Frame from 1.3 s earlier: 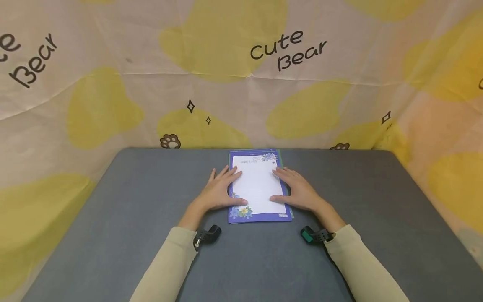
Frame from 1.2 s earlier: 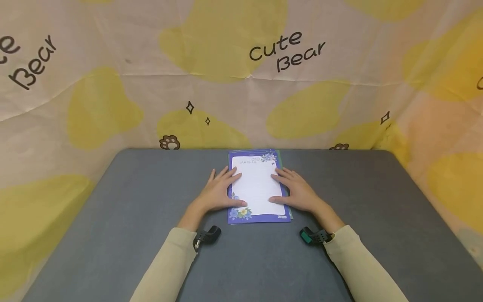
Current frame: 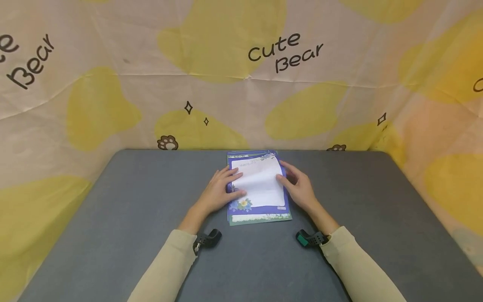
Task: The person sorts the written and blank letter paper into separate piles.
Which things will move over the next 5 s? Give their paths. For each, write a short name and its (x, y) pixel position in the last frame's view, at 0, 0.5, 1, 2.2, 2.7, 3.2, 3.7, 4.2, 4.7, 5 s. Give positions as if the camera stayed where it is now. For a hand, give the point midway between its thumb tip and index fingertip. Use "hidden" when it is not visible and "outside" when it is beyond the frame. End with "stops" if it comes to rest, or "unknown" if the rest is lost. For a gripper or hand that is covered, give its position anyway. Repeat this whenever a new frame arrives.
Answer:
blue-bordered written letter paper: (258, 180) (264, 181) (263, 179) (303, 176) (317, 181) stops
left hand: (242, 183) (243, 185) (236, 171) (276, 171) (289, 175) (288, 179) (290, 179) (274, 176) (246, 180) (246, 184)
right hand: (276, 168) (276, 171) (278, 170) (321, 164) (333, 171) (332, 178) (333, 182) (321, 171) (274, 182) (265, 189)

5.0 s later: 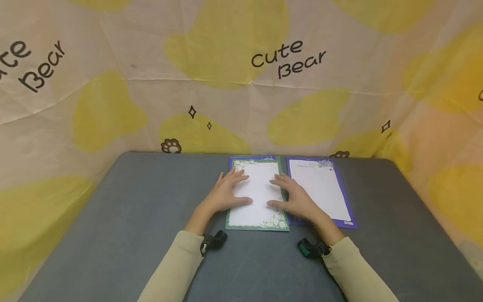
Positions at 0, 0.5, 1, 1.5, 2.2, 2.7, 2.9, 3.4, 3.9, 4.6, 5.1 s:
green-bordered blank letter paper: (257, 193) (256, 193) (255, 187) (262, 186) (257, 181) (230, 182) (219, 182) (197, 186) (195, 188) (195, 189) (199, 190)
left hand: (248, 188) (247, 191) (246, 186) (240, 169) (232, 173) (209, 174) (198, 175) (176, 179) (174, 183) (180, 187) (190, 187)
right hand: (267, 193) (267, 196) (275, 177) (279, 174) (275, 172) (250, 176) (240, 176) (218, 182) (214, 183) (220, 185) (256, 190)

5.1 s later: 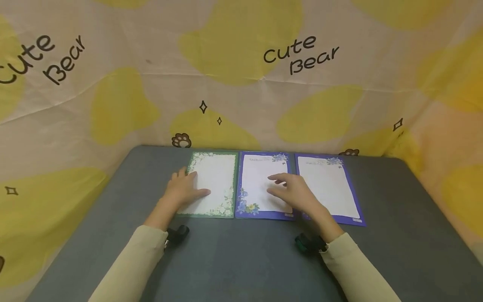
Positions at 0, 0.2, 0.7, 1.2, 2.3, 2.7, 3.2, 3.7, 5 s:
blue-bordered written letter paper: (265, 185) (265, 185) (265, 185) (266, 186) (267, 184) (270, 180) (280, 175) (296, 173) (328, 185)
left hand: (200, 181) (218, 176) (257, 184) (256, 189) (256, 185) (258, 182) (254, 169) (269, 169) (303, 182)
right hand: (265, 185) (274, 183) (277, 183) (275, 189) (285, 177) (288, 175) (300, 167) (318, 166) (351, 178)

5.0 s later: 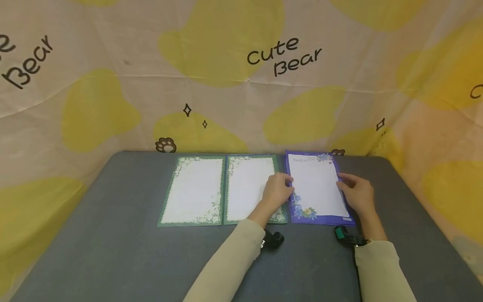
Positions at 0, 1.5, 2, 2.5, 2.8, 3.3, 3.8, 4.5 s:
green-bordered blank letter paper: (253, 187) (253, 187) (251, 190) (251, 188) (251, 187) (249, 188) (242, 184) (210, 184)
left hand: (291, 184) (239, 184) (240, 190) (240, 186) (238, 183) (236, 182) (220, 168) (190, 173)
right hand: (338, 178) (266, 187) (260, 192) (267, 179) (278, 170) (267, 172) (262, 166) (230, 175)

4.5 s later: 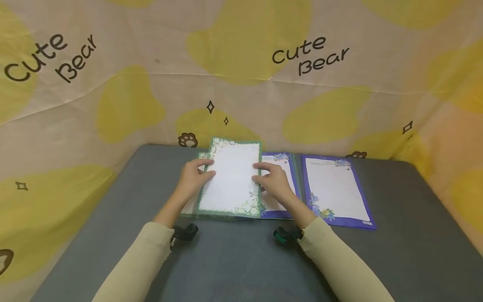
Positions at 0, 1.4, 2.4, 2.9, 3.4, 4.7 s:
green-bordered blank letter paper: (232, 178) (214, 184) stops
blue-bordered written letter paper: (278, 184) (278, 184) (275, 189) (274, 189) (277, 194) (296, 186)
left hand: (212, 167) (198, 175) unknown
right hand: (250, 172) (246, 182) (273, 194) (277, 193) (282, 197) (313, 171)

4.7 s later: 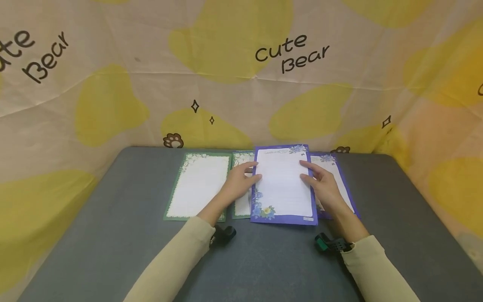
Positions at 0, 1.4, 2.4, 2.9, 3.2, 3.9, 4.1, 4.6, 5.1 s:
blue-bordered written letter paper: (283, 183) (321, 182) stops
green-bordered blank letter paper: (242, 183) (242, 183) (242, 183) (242, 183) (266, 181) (266, 181) (265, 182) (268, 181) (267, 175)
left hand: (257, 170) (293, 176) (274, 175) (253, 182) (254, 187) (254, 185) (252, 183) (248, 181) (248, 175)
right hand: (299, 168) (336, 173) (303, 171) (270, 179) (263, 186) (264, 185) (265, 185) (270, 182) (281, 162)

